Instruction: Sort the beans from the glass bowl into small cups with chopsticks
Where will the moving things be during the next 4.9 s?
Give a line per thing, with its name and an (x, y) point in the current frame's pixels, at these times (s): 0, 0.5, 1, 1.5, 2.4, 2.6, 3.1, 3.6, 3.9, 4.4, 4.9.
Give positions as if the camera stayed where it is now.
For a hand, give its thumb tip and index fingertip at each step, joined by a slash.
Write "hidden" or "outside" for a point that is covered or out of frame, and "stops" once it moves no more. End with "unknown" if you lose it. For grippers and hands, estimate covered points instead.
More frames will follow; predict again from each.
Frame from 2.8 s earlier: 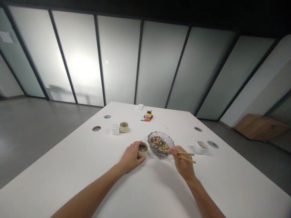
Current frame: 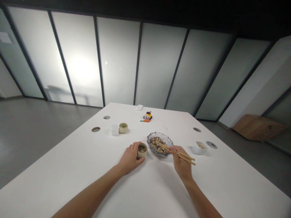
pair of wooden chopsticks: (176, 153) (176, 150) (169, 150) (177, 149) (167, 146) (172, 148) (175, 149) (181, 149) (176, 150) stops
right hand: (172, 147)/(168, 149) (173, 145)/(169, 147) (166, 145)/(162, 148) (174, 143)/(170, 145) (162, 142)/(160, 145) (167, 143)/(165, 146) (175, 144)/(171, 147) (175, 142)/(172, 145) (171, 145)/(168, 148) stops

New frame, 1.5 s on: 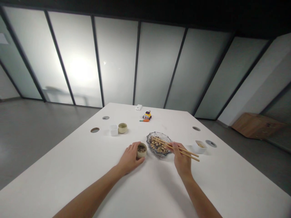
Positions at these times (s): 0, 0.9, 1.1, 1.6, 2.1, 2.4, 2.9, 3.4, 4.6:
pair of wooden chopsticks: (176, 148) (167, 146) (172, 148) (175, 148) (181, 149) (176, 149) stops
right hand: (174, 142)/(170, 145) (162, 142)/(160, 145) (167, 143)/(165, 145) (175, 144)/(171, 147) (175, 142)/(172, 145) (171, 145)/(168, 148) (168, 146)/(166, 148) (170, 145)/(167, 146) (171, 143)/(168, 146)

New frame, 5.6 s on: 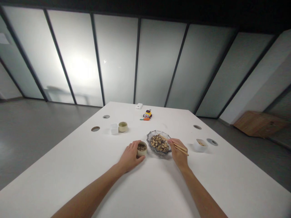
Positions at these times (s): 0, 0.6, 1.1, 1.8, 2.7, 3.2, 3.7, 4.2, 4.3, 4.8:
pair of wooden chopsticks: (177, 147) (182, 150) (171, 147) (172, 147) (175, 150) (173, 150) (171, 146) (181, 147) (182, 147) (170, 148)
right hand: (170, 140)/(167, 142) (172, 143)/(169, 145) (164, 144)/(162, 145) (165, 143)/(163, 145) (168, 146)/(166, 147) (165, 145)/(163, 146) (166, 143)/(164, 144) (176, 141)/(173, 144) (176, 141)/(173, 144) (165, 146)/(163, 147)

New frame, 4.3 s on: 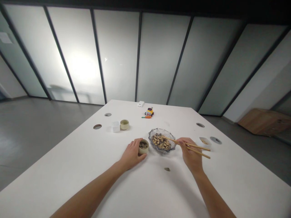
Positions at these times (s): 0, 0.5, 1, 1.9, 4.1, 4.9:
pair of wooden chopsticks: (185, 145) (172, 146) (183, 146) (226, 191) hidden (198, 214)
brown bean: (167, 169) (167, 169) (167, 169) (167, 169) (167, 169) (173, 170)
right hand: (179, 139)/(176, 142) (167, 144)/(165, 145) (176, 140)/(173, 142) (216, 185)/(211, 189) unknown

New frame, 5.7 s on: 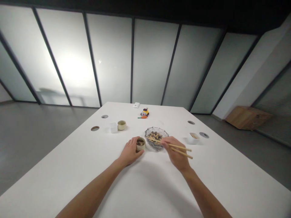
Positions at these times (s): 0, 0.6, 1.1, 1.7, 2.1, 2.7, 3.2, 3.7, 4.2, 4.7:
pair of wooden chopsticks: (170, 146) (168, 142) (172, 142) (173, 142) (169, 141) (168, 141) (175, 140) (173, 140) (178, 141) (174, 141)
right hand: (162, 141)/(160, 144) (165, 139)/(163, 142) (165, 139)/(164, 140) (167, 138)/(165, 139) (164, 139)/(163, 140) (163, 138)/(162, 140) (168, 135)/(166, 138) (171, 135)/(167, 139) (175, 134)/(172, 136) (174, 134)/(172, 136)

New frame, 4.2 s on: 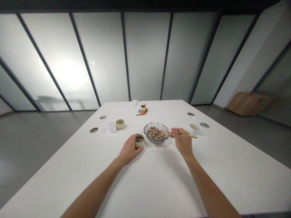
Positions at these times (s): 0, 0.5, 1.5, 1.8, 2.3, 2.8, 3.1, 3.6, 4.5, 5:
pair of wooden chopsticks: (177, 134) (174, 134) (167, 130) (166, 126) (173, 129) (164, 131) (170, 128) (169, 130) (167, 128) (166, 130)
right hand: (173, 127)/(171, 130) (173, 128)/(171, 130) (167, 125)/(167, 127) (165, 120)/(164, 127) (172, 122)/(170, 126) (169, 123)/(168, 127) (172, 122)/(171, 125) (166, 126)/(165, 128) (171, 123)/(169, 127) (164, 126)/(163, 129)

